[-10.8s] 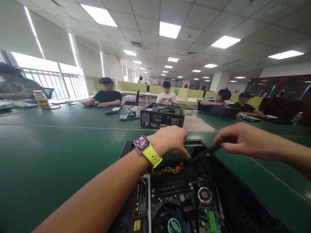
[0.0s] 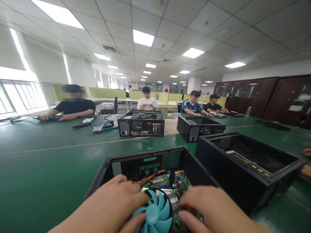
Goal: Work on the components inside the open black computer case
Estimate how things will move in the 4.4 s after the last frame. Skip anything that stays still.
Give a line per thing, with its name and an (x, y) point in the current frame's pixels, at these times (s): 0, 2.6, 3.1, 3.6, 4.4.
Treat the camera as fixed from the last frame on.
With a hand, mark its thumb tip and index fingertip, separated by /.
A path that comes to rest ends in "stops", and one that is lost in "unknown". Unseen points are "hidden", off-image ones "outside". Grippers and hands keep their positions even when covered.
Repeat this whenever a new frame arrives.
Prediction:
black computer case with teal fan: (153, 191) (159, 210) stops
right hand: (182, 215)/(183, 216) (160, 195)/(159, 191) (160, 181)/(161, 184) (165, 198)/(162, 189) (165, 193)/(163, 185)

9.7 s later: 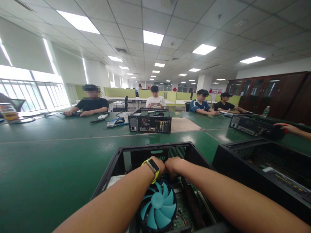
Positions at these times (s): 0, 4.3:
black computer case with dark CPU fan: (267, 176) (197, 173)
right hand: (177, 184)/(169, 171) (165, 210)/(163, 174)

